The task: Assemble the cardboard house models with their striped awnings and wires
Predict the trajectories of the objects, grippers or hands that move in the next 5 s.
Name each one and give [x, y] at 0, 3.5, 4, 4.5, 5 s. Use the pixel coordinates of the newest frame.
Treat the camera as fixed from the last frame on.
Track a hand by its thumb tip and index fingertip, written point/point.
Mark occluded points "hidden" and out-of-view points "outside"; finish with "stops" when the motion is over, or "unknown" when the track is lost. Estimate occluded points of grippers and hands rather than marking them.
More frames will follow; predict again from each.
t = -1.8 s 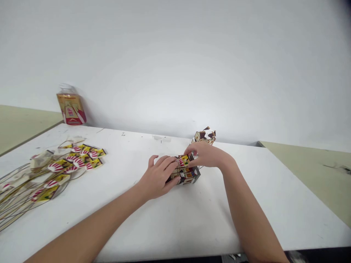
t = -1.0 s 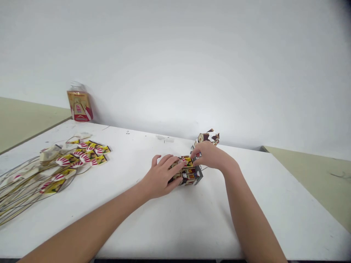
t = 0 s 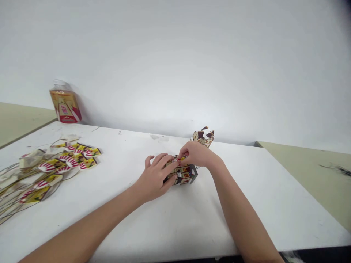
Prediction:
striped awning piece with wires: hidden hidden outside [194, 163] [199, 174]
right hand: [183, 164]/[181, 163] [219, 147]/[219, 141] [220, 147]/[220, 140] [219, 149]/[201, 164] [199, 149]/[198, 155]

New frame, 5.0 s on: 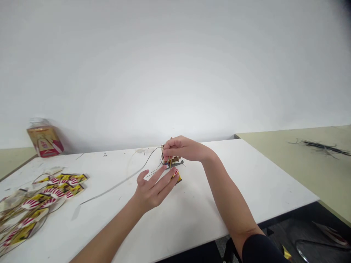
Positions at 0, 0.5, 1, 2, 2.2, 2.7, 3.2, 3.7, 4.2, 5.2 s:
cardboard house model: [172, 155] [172, 155] [172, 155] [160, 163] [158, 160] [153, 158] [152, 158] [153, 160] [154, 161] [151, 160]
striped awning piece with wires: [176, 175] [183, 194] [179, 181] [178, 182] [180, 181] stops
left hand: [172, 178]/[177, 179] [179, 193]/[187, 189] [179, 195]/[183, 185] [162, 166]/[152, 157] [157, 160]/[151, 157] [153, 158]/[149, 156] [154, 160]/[148, 156] [156, 162]/[148, 156] [157, 162]/[150, 157] [152, 158]/[146, 158]
right hand: [165, 153]/[166, 159] [173, 130]/[173, 135] [173, 136]/[174, 140] [166, 139]/[171, 146] [165, 142]/[170, 148] [164, 152]/[164, 157] [166, 159]/[164, 164] [168, 163]/[170, 167] [168, 174]/[172, 173] [172, 158]/[168, 159]

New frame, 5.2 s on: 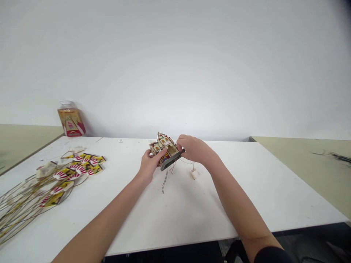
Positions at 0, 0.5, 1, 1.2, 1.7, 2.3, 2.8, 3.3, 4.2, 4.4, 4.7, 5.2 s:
cardboard house model: [166, 150] [166, 150] [168, 151] [165, 148] [156, 142] [156, 143] [157, 143] [160, 145] [160, 147] stops
striped awning piece with wires: [194, 174] [194, 174] [187, 160] [187, 148] [174, 145] [182, 144] [200, 135] [183, 143] [169, 145] [166, 146] stops
left hand: [167, 149]/[160, 148] [167, 148]/[160, 148] [165, 148]/[163, 149] [158, 144]/[163, 144] [147, 141]/[156, 141] [147, 141]/[156, 140] [160, 146]/[149, 141] [164, 150]/[149, 141] [163, 146]/[154, 144] stops
right hand: [186, 151]/[183, 152] [188, 148]/[191, 148] [207, 131]/[210, 135] [203, 131]/[207, 133] [187, 158]/[186, 152] [184, 150]/[193, 148] [201, 140]/[206, 142] [191, 145]/[189, 145] [176, 149]/[170, 149] [174, 150]/[168, 152] [171, 152]/[166, 150] [174, 153]/[176, 151]

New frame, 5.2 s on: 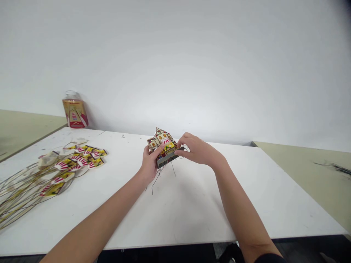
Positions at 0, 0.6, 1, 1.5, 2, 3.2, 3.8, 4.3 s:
cardboard house model: [163, 147] [166, 148] [170, 154] [174, 161] stops
striped awning piece with wires: [168, 145] [172, 149] [175, 156] [177, 165] stops
left hand: [164, 143]/[158, 142] [168, 148]/[159, 142] [171, 155]/[164, 146] [175, 162]/[170, 150] stops
right hand: [177, 152]/[179, 150] [188, 161]/[188, 158] [188, 154]/[186, 147] [180, 164]/[178, 152] stops

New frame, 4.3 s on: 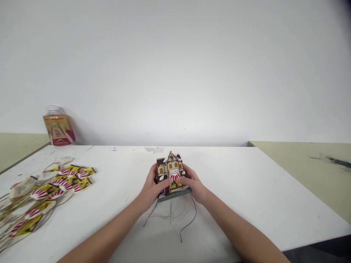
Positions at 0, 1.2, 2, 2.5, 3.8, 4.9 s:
cardboard house model: [171, 175] [171, 178] [170, 178] [170, 178] [175, 173] [57, 138]
striped awning piece with wires: [175, 180] [176, 182] [174, 186] [174, 187] [177, 180] [78, 134]
left hand: [172, 177]/[167, 163] [174, 180]/[166, 162] [175, 193]/[165, 163] [175, 191]/[164, 160] [174, 181]/[166, 158] [63, 140]/[58, 136]
right hand: [177, 180]/[173, 164] [176, 182]/[173, 168] [175, 186]/[173, 169] [174, 187]/[175, 163] [179, 178]/[177, 163] unknown

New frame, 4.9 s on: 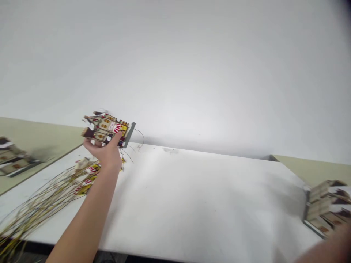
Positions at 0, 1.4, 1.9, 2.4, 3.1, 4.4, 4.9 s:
cardboard house model: [109, 130] outside outside outside outside hidden hidden
cardboard house model: [329, 209] hidden [213, 187] [192, 176] [177, 164] stops
left hand: [113, 132]/[108, 130] [128, 156]/[124, 149] [135, 160]/[134, 154] [119, 159]/[122, 156] [128, 151]/[128, 144] [176, 178]/[182, 172] [174, 178]/[171, 181]

